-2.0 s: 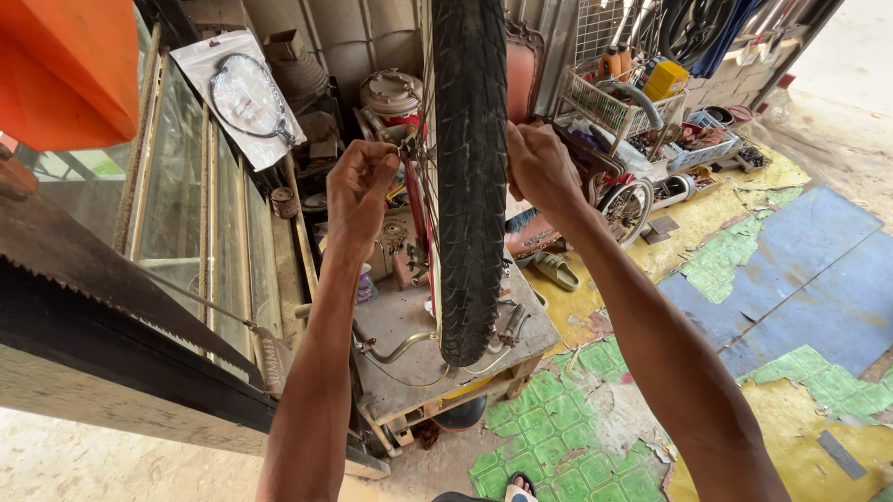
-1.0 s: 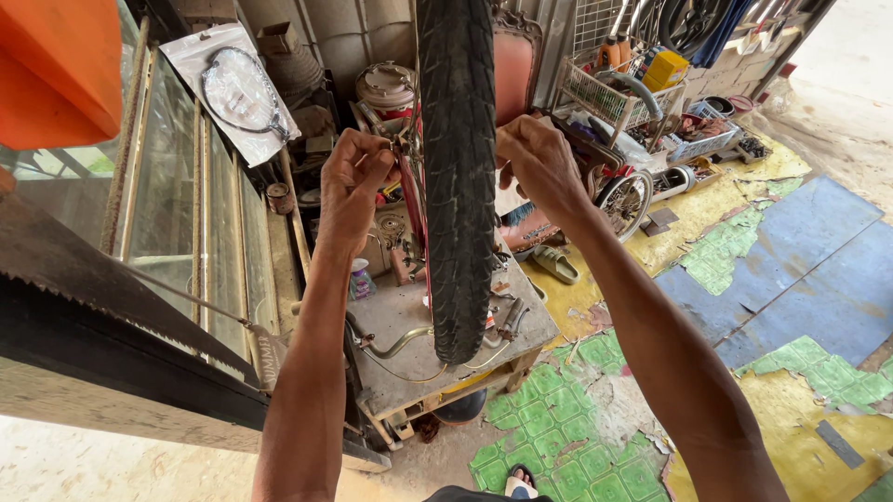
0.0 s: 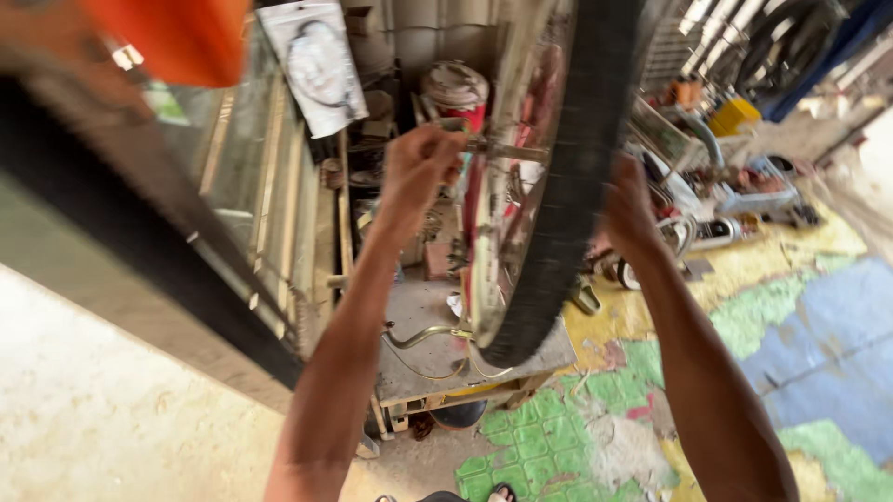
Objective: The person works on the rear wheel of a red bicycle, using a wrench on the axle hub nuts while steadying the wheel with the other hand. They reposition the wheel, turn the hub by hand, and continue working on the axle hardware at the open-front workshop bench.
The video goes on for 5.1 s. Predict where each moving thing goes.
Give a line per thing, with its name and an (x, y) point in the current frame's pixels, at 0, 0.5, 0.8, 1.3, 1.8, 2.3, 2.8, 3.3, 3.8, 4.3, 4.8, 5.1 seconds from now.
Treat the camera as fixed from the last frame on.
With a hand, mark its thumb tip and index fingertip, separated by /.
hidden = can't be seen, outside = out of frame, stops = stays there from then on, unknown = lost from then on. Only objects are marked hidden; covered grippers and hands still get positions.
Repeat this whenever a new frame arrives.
bicycle wheel with black tire and white rim: (547, 153) (554, 150) (552, 153) (541, 156) (491, 156) (486, 157) (485, 163) (484, 172) (485, 168) (510, 154) (505, 148) (505, 148)
silver wrench: hidden hidden hidden hidden hidden hidden hidden hidden hidden (520, 266) (555, 194) (584, 164)
left hand: (462, 137)/(462, 150) (461, 145)/(459, 141) (463, 147)/(461, 140) (465, 138)/(463, 160) (437, 140)/(445, 143) (458, 145)/(457, 159) (455, 154)/(455, 165) (455, 150)/(456, 154) (426, 225)/(418, 211) (521, 331)/(478, 335) (523, 329)/(521, 334) (623, 221)/(594, 209)
right hand: (588, 165)/(579, 167) (575, 137)/(585, 166) (573, 142)/(576, 174) (576, 155)/(563, 168) (574, 146)/(578, 185) (580, 157)/(573, 203) (594, 206)/(586, 230) (532, 261)/(539, 271) (516, 276)/(518, 271) (518, 280)/(517, 278) (565, 208)/(554, 214) (595, 178)/(586, 169)

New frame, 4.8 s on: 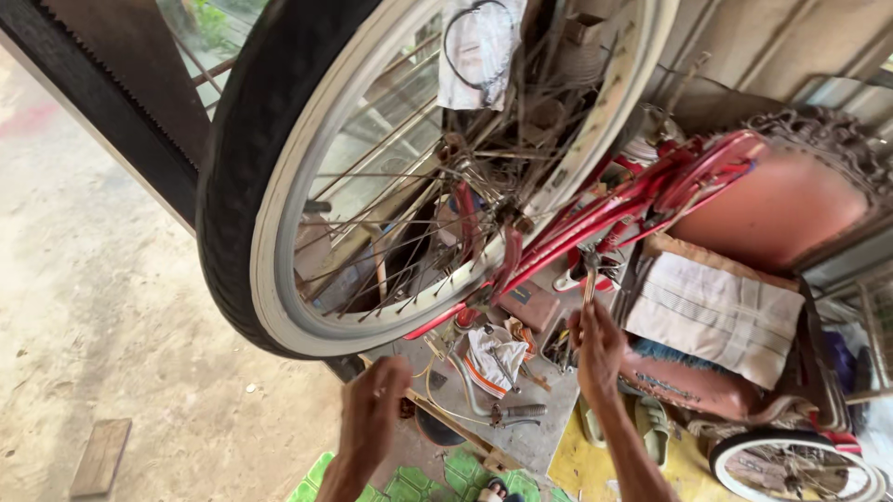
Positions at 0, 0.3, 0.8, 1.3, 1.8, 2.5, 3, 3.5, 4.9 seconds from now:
silver wrench: (589, 283) (589, 259) (565, 245) (555, 226) (517, 256) (572, 236) (576, 217) (522, 252) (572, 216)
left hand: (404, 367)/(409, 373) (486, 321)/(455, 282) (511, 232)/(486, 193) (519, 219)/(496, 199) (508, 219)/(482, 214) (347, 308)/(292, 294) (210, 293)/(272, 247) (215, 299)/(281, 266) (222, 310)/(290, 275)
right hand: (587, 304)/(576, 303) (590, 282)/(589, 267) (585, 248)/(578, 239) (577, 233)/(563, 226) (521, 283)/(500, 291) (595, 234)/(594, 241) (584, 215)/(602, 214) (525, 274)/(505, 301) (592, 216)/(616, 206)

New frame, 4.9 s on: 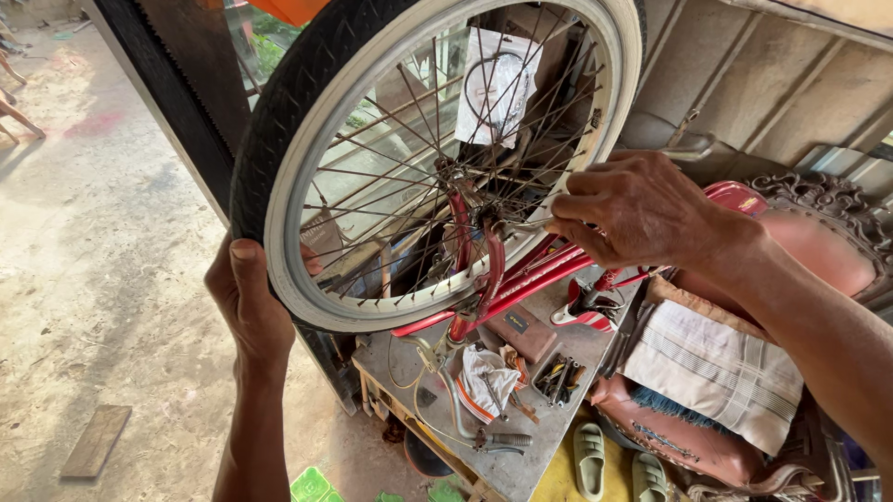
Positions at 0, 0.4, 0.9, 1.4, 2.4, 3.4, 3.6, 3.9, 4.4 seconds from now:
silver wrench: (536, 224) (536, 240) (500, 261) (506, 264) (534, 230) (511, 258) (510, 257) (508, 259) (522, 266)
left hand: (238, 250)/(295, 243) (236, 255)/(297, 247) (236, 267)/(303, 264) (272, 320)/(316, 280) (299, 242)/(278, 243) (309, 271)/(302, 265) (314, 278)/(308, 275) (322, 287)/(324, 284) (333, 297)/(325, 282)
right hand: (551, 225)/(573, 219) (541, 242)/(544, 260) (507, 276)/(487, 303) (517, 283)/(498, 303) (544, 231)/(580, 232) (514, 269)/(512, 293) (520, 268)/(506, 298) (518, 272)/(500, 297) (525, 287)/(508, 308)

